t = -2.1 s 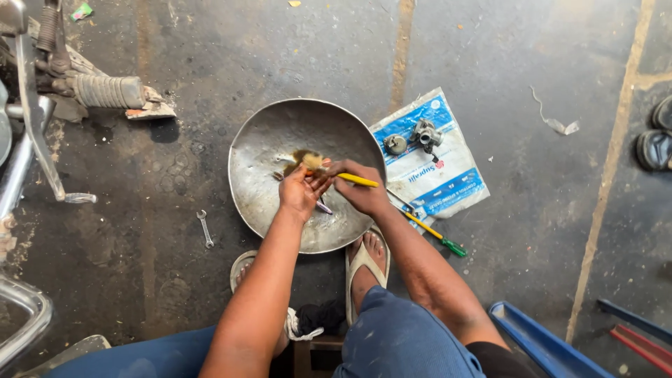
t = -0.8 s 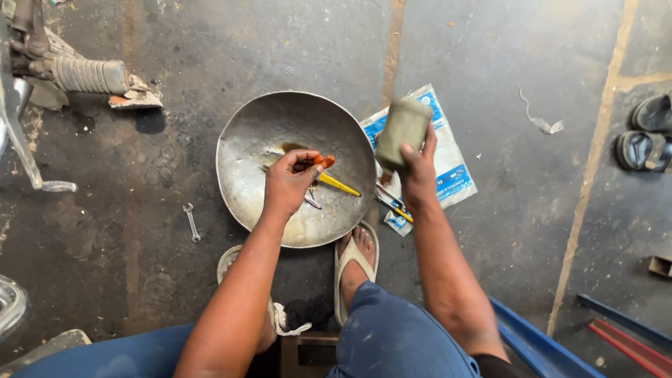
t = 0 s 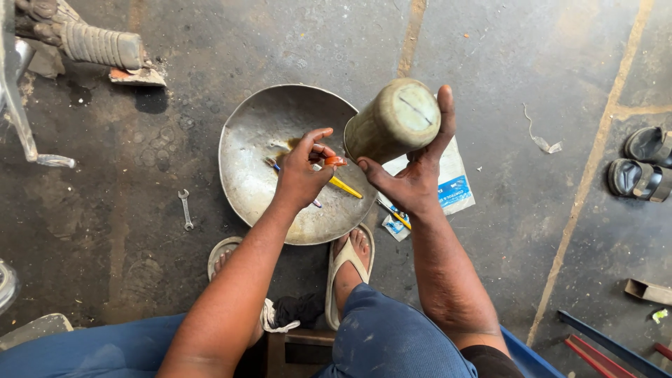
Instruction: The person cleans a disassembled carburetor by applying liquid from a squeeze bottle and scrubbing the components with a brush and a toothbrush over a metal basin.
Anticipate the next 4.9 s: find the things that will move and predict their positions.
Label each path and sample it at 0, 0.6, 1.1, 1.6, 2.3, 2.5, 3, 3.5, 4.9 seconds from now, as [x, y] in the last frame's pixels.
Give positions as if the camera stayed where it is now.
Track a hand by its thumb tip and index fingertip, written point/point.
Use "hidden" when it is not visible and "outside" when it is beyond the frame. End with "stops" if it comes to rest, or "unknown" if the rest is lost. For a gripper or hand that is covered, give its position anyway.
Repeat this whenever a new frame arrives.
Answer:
yellow-handled paintbrush: [336, 182] [336, 182] [336, 182] [336, 182] [336, 182] [336, 182] [336, 182] [306, 169] [333, 152]
orange plastic carburetor float: [334, 162] [330, 157] [331, 158] [344, 160] [434, 196] [433, 189] [406, 160] stops
grimy squeeze bottle with red nozzle: [393, 122] [393, 119] [397, 122] [430, 164] [420, 286] [427, 283] [418, 247] hidden hidden
blue and white toothbrush: [296, 184] [296, 184] [296, 184] [296, 184] [296, 184] [296, 184] [296, 184] [283, 183] [328, 187]
left hand: [331, 167]/[330, 131] [327, 161]/[317, 126] [323, 165]/[329, 132] [325, 164]/[335, 121] [425, 196]/[418, 185] [426, 188]/[416, 186] [374, 189]/[371, 183] [293, 182]/[274, 179] [291, 181]/[290, 173]
right hand: [361, 162]/[450, 100] [363, 162]/[458, 100] [366, 164]/[466, 102] [442, 169]/[420, 156] [406, 301]/[429, 270] [411, 299]/[437, 268] [400, 263]/[419, 241] [324, 179]/[319, 168] [343, 215]/[321, 177]

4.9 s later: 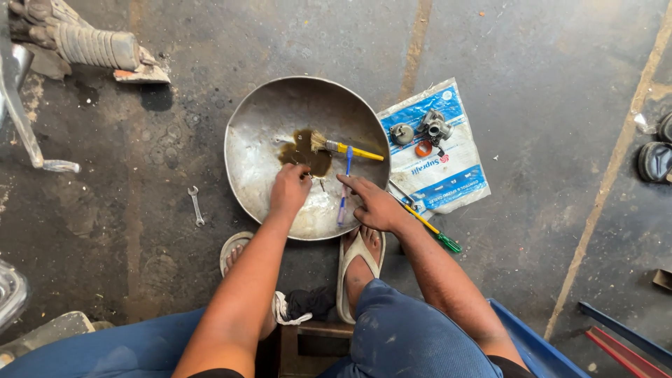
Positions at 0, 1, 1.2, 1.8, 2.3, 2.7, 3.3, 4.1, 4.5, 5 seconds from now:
left hand: [307, 176]/[306, 168] [311, 176]/[306, 171] [312, 172]/[307, 172] [312, 172]/[308, 169] [315, 173]/[311, 168] [291, 157]/[299, 160] [311, 162]/[306, 161] [301, 154]/[298, 150] [309, 160]/[306, 158] [304, 162]/[302, 157]
right hand: [362, 212]/[339, 173] [361, 211]/[343, 172] [361, 210]/[342, 171] [359, 208]/[344, 169] [357, 210]/[344, 172] [360, 208]/[345, 171] [358, 208]/[345, 172] [344, 206]/[336, 188] [343, 206]/[334, 187] [331, 203]/[326, 187]

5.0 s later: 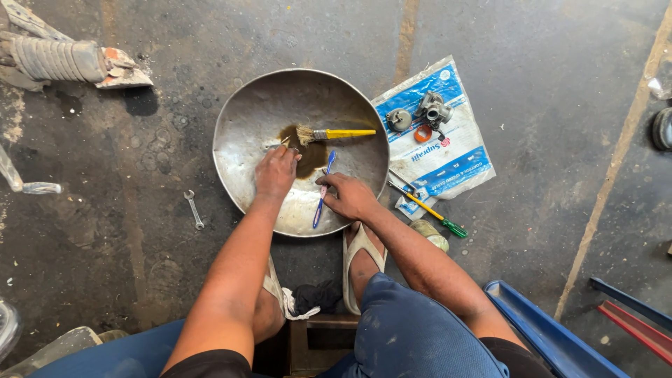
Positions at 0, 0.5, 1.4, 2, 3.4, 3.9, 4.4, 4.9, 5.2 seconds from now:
yellow-handled paintbrush: [336, 133] [336, 133] [336, 133] [336, 133] [336, 133] [336, 133] [336, 133] [305, 138] [309, 146]
blue and white toothbrush: [324, 189] [323, 185] [323, 174] stops
left hand: [297, 158]/[293, 153] [299, 153]/[300, 154] [307, 151]/[304, 140] [307, 150]/[305, 141] [301, 152]/[298, 140] [303, 163]/[300, 159] [292, 167]/[295, 155] [278, 155]/[273, 149] [266, 151]/[262, 149]
right hand: [326, 197]/[320, 182] [331, 196]/[323, 180] [429, 225]/[436, 220] [425, 228]/[436, 221] [428, 225]/[437, 217] [425, 224]/[435, 217] [427, 216]/[436, 211] [323, 144]/[313, 130] [337, 154]/[324, 142]

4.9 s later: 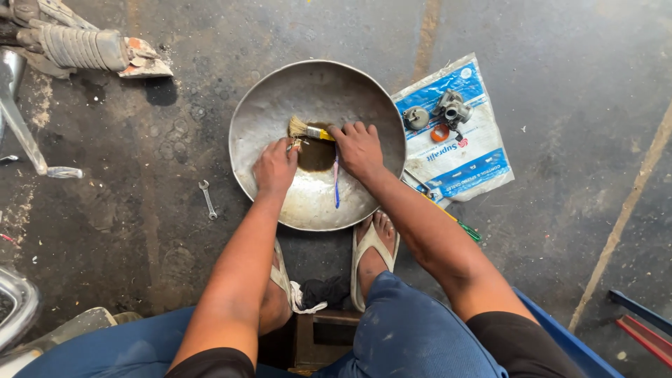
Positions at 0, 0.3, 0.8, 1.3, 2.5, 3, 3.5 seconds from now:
yellow-handled paintbrush: [323, 133] [327, 141] [333, 169] [346, 155] [351, 144] stops
small brass carburetor jet: hidden hidden hidden [285, 142] hidden hidden [351, 161]
left hand: [293, 149]/[288, 143] [281, 145]/[277, 142] [299, 155]/[300, 145] [316, 164]/[317, 154] [324, 158]/[325, 158] [329, 157]/[325, 158] [345, 158]/[350, 162]
right hand: [339, 141]/[329, 126] [353, 151]/[340, 138] [364, 168]/[345, 162] [372, 157]/[363, 147] [367, 153]/[366, 143] [366, 152]/[365, 144] [359, 167]/[357, 150]

